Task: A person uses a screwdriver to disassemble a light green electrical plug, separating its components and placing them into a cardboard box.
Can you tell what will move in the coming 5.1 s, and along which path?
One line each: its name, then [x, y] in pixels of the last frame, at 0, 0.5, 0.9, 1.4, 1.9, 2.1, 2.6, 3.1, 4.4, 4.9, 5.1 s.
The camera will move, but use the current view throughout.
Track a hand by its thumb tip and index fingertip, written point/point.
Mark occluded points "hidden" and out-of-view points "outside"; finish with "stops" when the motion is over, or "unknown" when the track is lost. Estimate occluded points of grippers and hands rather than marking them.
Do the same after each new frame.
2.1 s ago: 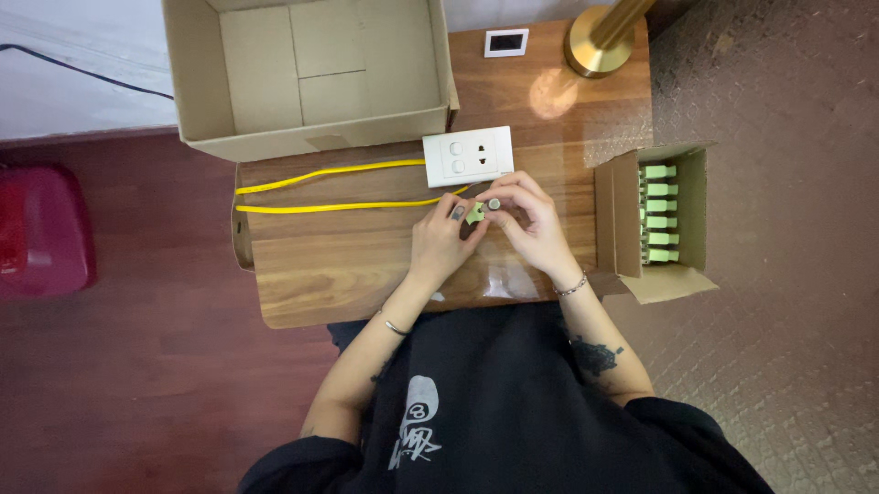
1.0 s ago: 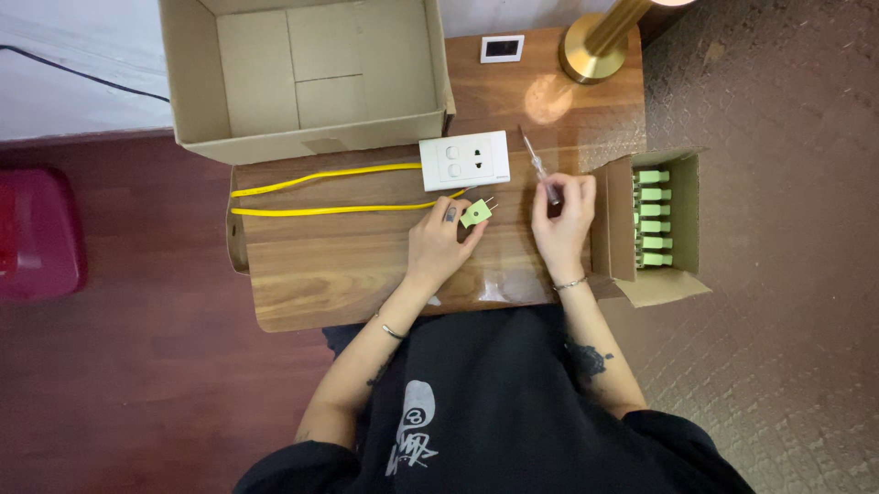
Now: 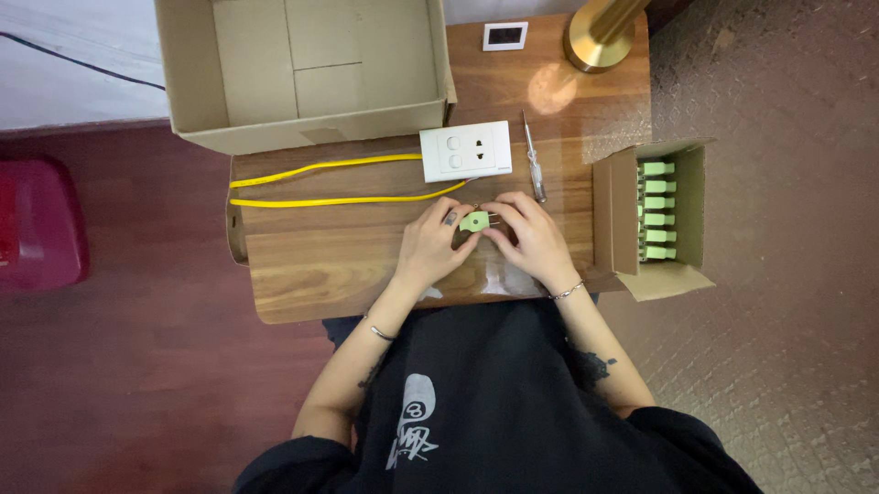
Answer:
light green plug cover: [475, 221] [475, 222] [490, 204] [486, 201] [483, 206] [483, 207] [499, 197] stops
right hand: [486, 230]/[485, 208] [483, 232]/[484, 211] [495, 216]/[497, 193] [499, 208]/[495, 197] [501, 211]/[489, 205] [501, 211]/[489, 206] [511, 206]/[504, 201] [506, 213]/[503, 209] [510, 214]/[509, 213] [496, 230]/[497, 228] [497, 231]/[497, 229]

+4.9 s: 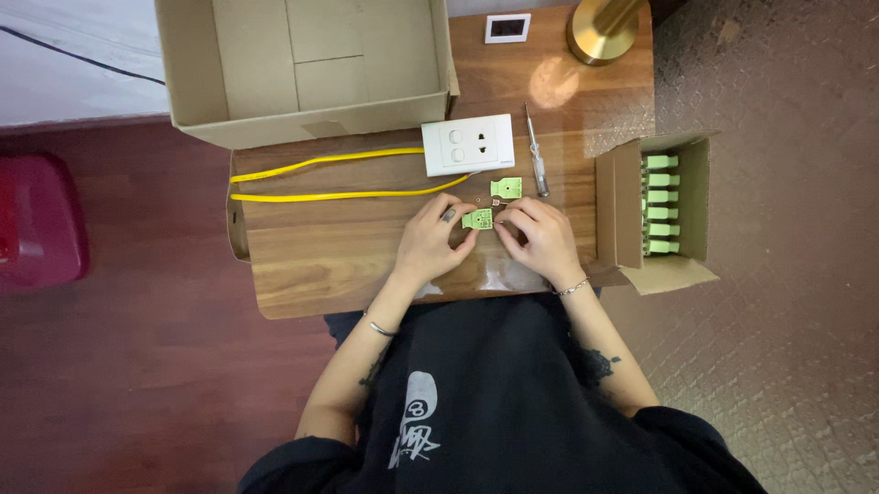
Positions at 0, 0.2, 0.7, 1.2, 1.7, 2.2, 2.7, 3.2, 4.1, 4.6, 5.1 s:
yellow cable: [335, 196] [335, 196] [335, 196] [335, 196] [335, 196] [336, 196] [335, 207] stops
metal plug prong: [494, 221] [495, 221] [501, 210] [502, 205] [500, 206] hidden hidden hidden hidden [502, 204] [501, 208]
left hand: [475, 234]/[473, 213] [473, 234]/[474, 212] [473, 233]/[474, 211] [473, 234]/[473, 212] [473, 234]/[474, 212] [451, 206]/[457, 194] [454, 201]/[454, 197] [458, 228]/[459, 224] [457, 223]/[461, 221] stops
right hand: [498, 224]/[499, 221] [499, 225]/[499, 222] [509, 215]/[507, 214] [512, 213]/[510, 209] [508, 211]/[504, 208] [493, 225]/[494, 206] [487, 230]/[489, 206] [487, 230]/[488, 206] [490, 227]/[490, 205] [511, 210]/[511, 206] [510, 213]/[510, 211]

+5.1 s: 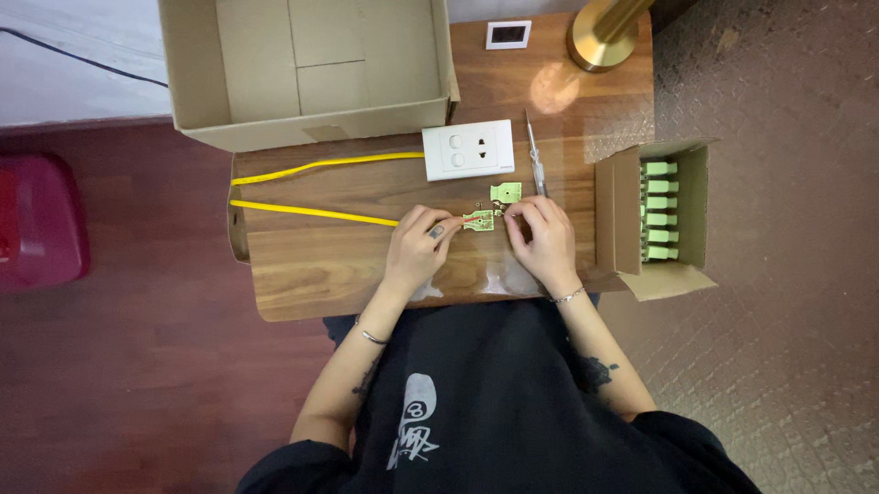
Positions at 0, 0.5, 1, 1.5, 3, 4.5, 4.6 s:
right hand: [509, 219]/[509, 217] [501, 225]/[495, 227] [499, 227]/[494, 226] [514, 214]/[510, 213] [490, 222]/[490, 219] [508, 205]/[505, 194] [511, 204]/[508, 195]

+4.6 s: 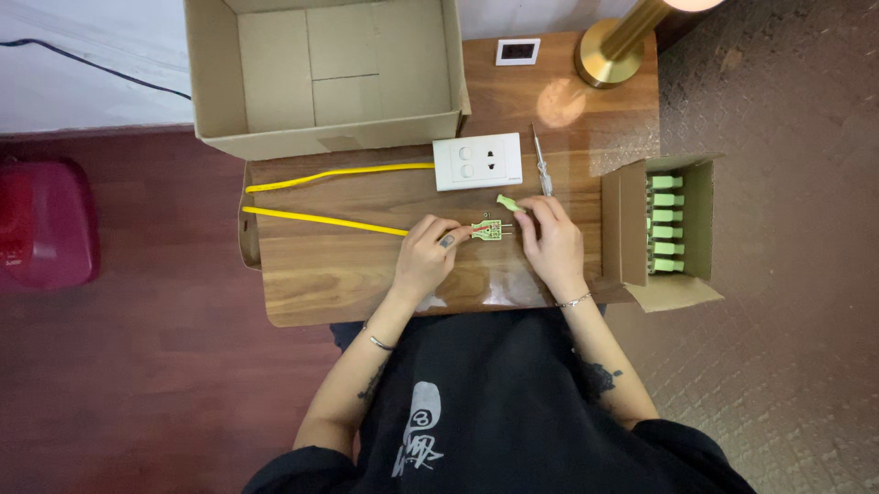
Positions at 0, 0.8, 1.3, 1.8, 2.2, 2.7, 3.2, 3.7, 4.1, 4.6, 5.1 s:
light green plug cover: [508, 203] [514, 201] [510, 208] [490, 229] [487, 230] [487, 233] [486, 233] [490, 232] hidden hidden hidden
left hand: [458, 232]/[471, 231] [459, 233]/[470, 233] [458, 231]/[471, 231] [460, 232]/[469, 231] [462, 232]/[469, 233] [471, 238]/[470, 232] [483, 241]/[481, 227] [480, 240]/[483, 238] [478, 242]/[483, 241] [479, 245]/[480, 245] [470, 227]/[478, 222]
right hand: [518, 215]/[516, 206] [520, 213]/[522, 193] [512, 221]/[517, 199] [496, 240]/[494, 216] [493, 241]/[490, 218] [492, 242]/[490, 223] [492, 243]/[493, 230] [499, 243]/[498, 237] [494, 245]/[495, 234] [492, 245]/[491, 227] [493, 245]/[490, 227]

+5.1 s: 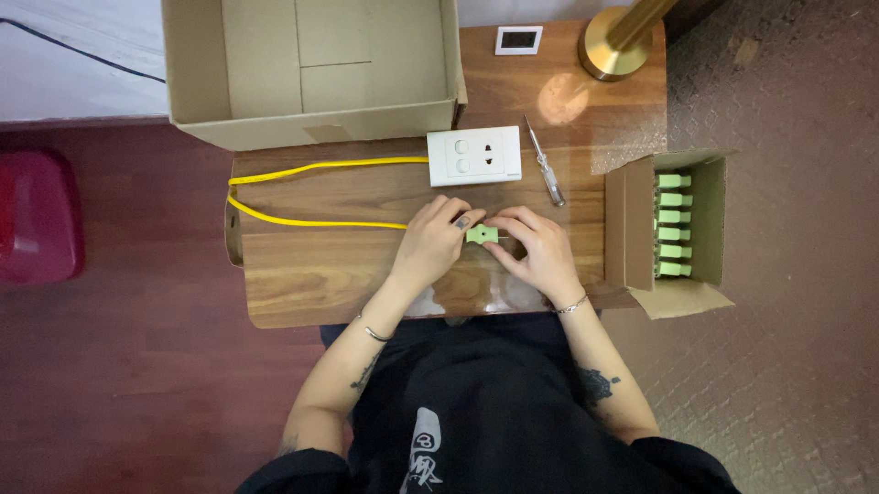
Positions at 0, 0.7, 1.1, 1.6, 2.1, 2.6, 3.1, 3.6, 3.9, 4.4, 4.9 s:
light green plug body: [482, 235] [482, 234] [482, 233] [490, 233] [491, 234] [487, 233] [485, 232] [488, 235] [484, 223] [473, 204] [474, 202]
light green plug cover: hidden hidden hidden hidden hidden hidden hidden hidden [484, 222] [473, 204] [474, 202]
left hand: [467, 225]/[475, 221] [463, 220]/[462, 212] [463, 215]/[460, 212] [480, 239]/[479, 234] [483, 240]/[480, 234] [480, 245]/[474, 240] [472, 243]/[481, 236] [476, 240]/[481, 234] [480, 239]/[482, 223] [469, 216]/[472, 205] [469, 214]/[471, 205]
right hand: [490, 245]/[488, 226] [488, 242]/[486, 225] [488, 243]/[487, 224] [489, 244]/[488, 224] [489, 244]/[488, 226] [490, 244]/[486, 226] [490, 243]/[487, 225] [494, 248]/[492, 228] [511, 223]/[509, 212] [485, 221]/[490, 213] [494, 207]/[491, 210]

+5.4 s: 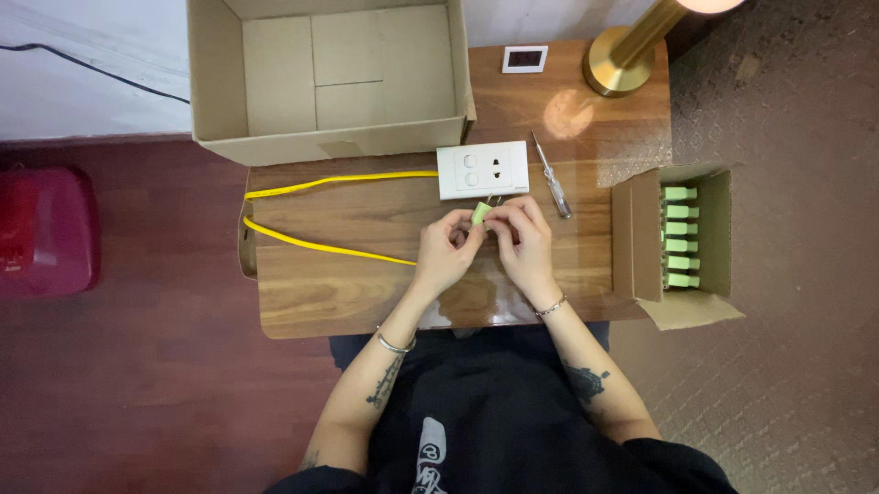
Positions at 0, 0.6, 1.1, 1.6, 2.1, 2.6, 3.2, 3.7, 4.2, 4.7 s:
clear-handled tester screwdriver: [551, 178] [551, 178] [551, 178] [551, 178] [551, 178] [551, 178] [551, 178] [555, 180] [546, 239] [518, 240]
right hand: [489, 215]/[487, 219] [489, 219]/[490, 219] [491, 222]/[492, 221] [491, 221]/[497, 214] [493, 220]/[498, 216] [502, 221]/[506, 214] [535, 207]/[542, 201] [557, 201]/[572, 198] [555, 254]/[561, 248] [542, 263]/[537, 257]

